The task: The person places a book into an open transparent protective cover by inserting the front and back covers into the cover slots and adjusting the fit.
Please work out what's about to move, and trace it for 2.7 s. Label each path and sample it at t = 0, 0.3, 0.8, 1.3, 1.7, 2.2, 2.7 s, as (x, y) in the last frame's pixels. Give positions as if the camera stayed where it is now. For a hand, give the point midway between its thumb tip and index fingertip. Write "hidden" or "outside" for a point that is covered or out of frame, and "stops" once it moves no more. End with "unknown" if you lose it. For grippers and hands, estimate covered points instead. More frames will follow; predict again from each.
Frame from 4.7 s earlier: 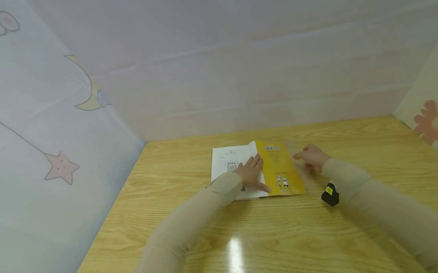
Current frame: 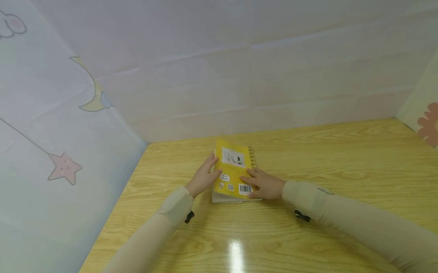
left hand: (224, 163) (221, 170) (226, 176) (228, 177) (233, 179) (253, 178) (259, 172)

